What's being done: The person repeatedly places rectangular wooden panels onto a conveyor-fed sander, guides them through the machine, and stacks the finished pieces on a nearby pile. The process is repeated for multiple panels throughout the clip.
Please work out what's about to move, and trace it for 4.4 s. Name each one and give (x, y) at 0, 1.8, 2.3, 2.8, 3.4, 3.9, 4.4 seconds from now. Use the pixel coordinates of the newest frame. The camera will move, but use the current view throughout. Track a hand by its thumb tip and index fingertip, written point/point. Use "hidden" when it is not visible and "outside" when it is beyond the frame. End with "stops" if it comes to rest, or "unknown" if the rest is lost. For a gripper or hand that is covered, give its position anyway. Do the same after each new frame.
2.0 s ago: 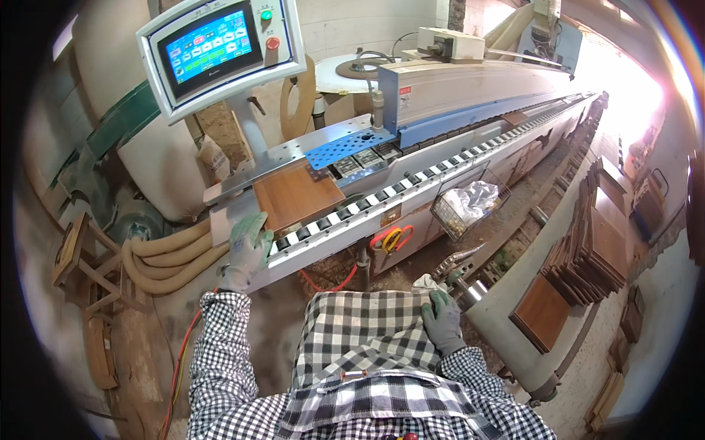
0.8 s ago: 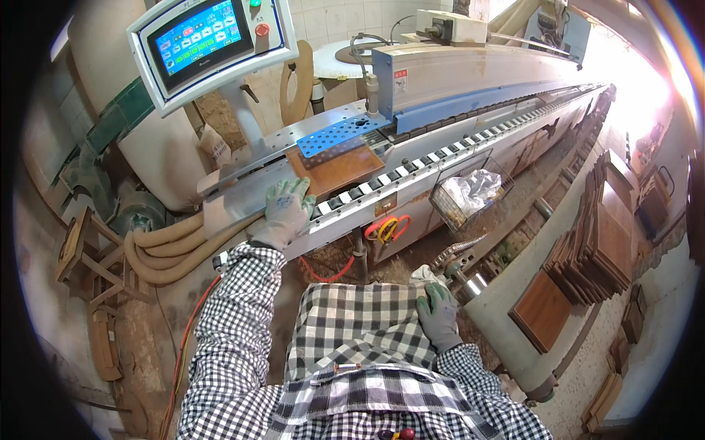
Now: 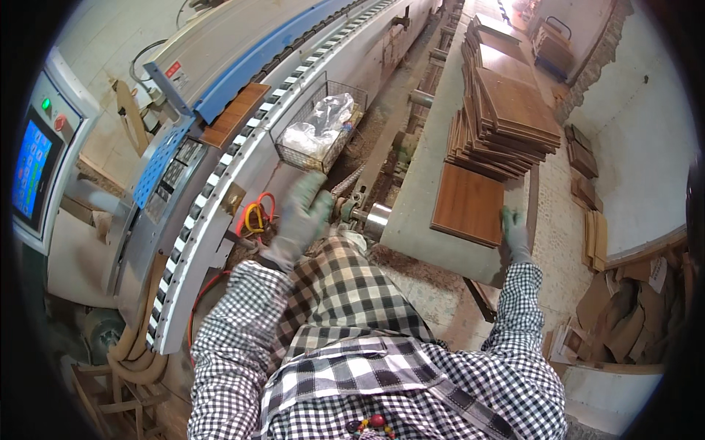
small stack of brown wooden panels: (469, 203) (320, 260) (252, 339) (251, 338) (242, 331) (246, 331) (248, 328)
brown wooden panel: hidden hidden hidden (147, 365) (111, 271) (83, 304) (132, 212)
left hand: (328, 196)/(319, 174) (305, 298)/(310, 274) (232, 364)/(245, 342) (230, 349)/(241, 331) (229, 352)/(238, 335) (234, 356)/(243, 337) (233, 355)/(244, 338)
right hand: (503, 210)/(512, 209) (372, 266)/(366, 234) (286, 317)/(278, 306) (263, 239)/(252, 230) (195, 186)/(192, 168) (175, 251)/(166, 237) (204, 179)/(210, 167)

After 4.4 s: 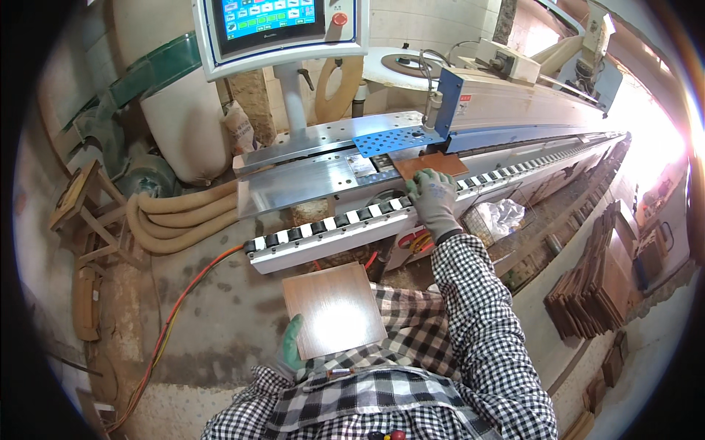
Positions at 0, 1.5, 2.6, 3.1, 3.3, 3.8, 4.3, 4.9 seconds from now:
small stack of brown wooden panels: (334, 309) (334, 311) (333, 312) (334, 310) (333, 310) (334, 309) (335, 309) (315, 313)
brown wooden panel: (427, 165) (534, 145) (534, 145) hidden hidden hidden hidden hidden
brown wooden panel: hidden (345, 237) (332, 177) (375, 169) (387, 166) (431, 168) (510, 155) (510, 155)
left hand: (298, 317)/(313, 312) (307, 325)/(312, 316) (320, 348)/(308, 317) (304, 322)/(315, 315) (303, 318)/(316, 314) (303, 318)/(315, 313) (287, 313)/(310, 308) (306, 314)/(318, 313)
right hand: (410, 183)/(418, 179) (425, 238)/(413, 231) (307, 211)/(312, 196) (334, 201)/(341, 190) (352, 198)/(361, 186) (400, 185)/(411, 175) (387, 308)/(386, 300) (424, 313)/(420, 305)

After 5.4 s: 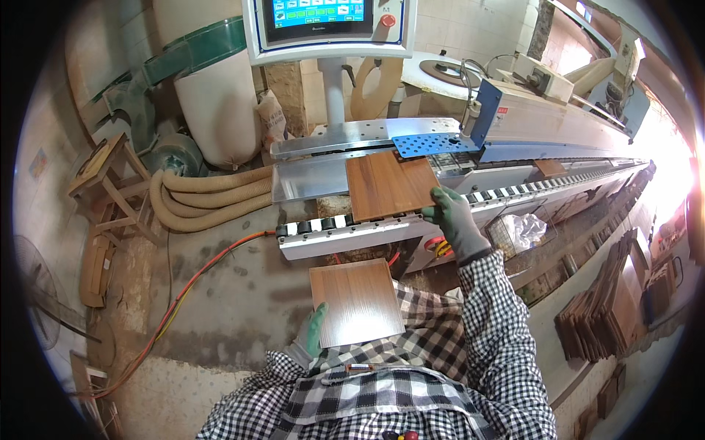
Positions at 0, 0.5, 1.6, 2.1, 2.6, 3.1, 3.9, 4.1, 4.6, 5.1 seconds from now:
small stack of brown wooden panels: (356, 302) (355, 303) (354, 304) (355, 303) (353, 302) (324, 300) (357, 299) stops
brown wooden panel: (392, 185) (376, 164) (443, 160) (471, 168) (568, 158) (568, 158) (568, 158) (568, 158) (568, 158) hidden
brown wooden panel: hidden hidden hidden hidden hidden (389, 304) (401, 177) (392, 170) (403, 162) (407, 166)
left hand: (324, 306)/(335, 305) (324, 304)/(338, 305) (319, 306)/(332, 305) (321, 306)/(332, 304) (310, 303)/(327, 300) (322, 307)/(333, 305) (332, 318)/(334, 305) (333, 320)/(333, 304) (328, 313)/(335, 305) (321, 307)/(334, 305)
right hand: (436, 189)/(432, 190) (385, 189)/(391, 177) (370, 196)/(380, 185) (418, 189)/(428, 177) (432, 238)/(436, 236) (417, 321)/(407, 322) (433, 192)/(430, 186) (420, 191)/(421, 181) (351, 200)/(355, 192) (352, 201)/(358, 192)

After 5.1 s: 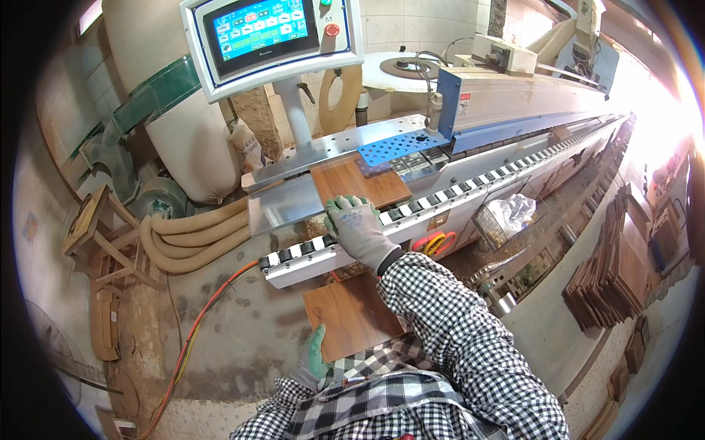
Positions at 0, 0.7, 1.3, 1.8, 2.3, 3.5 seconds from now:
small stack of brown wooden panels: (351, 316) (351, 315) (353, 313) (352, 314) (359, 260) (335, 192)
brown wooden panel: (359, 184) (396, 177) (455, 166) (498, 161) (498, 161) hidden
left hand: (320, 328)/(333, 323) (320, 328)/(332, 323) (321, 327)/(333, 322) (326, 331)/(333, 322) (327, 288)/(321, 264) (310, 225)/(304, 202)
right hand: (328, 220)/(333, 209) (372, 205)/(376, 192) (432, 184)/(442, 175) (395, 322)/(400, 325) (422, 273)/(410, 272) (474, 332)/(469, 331)

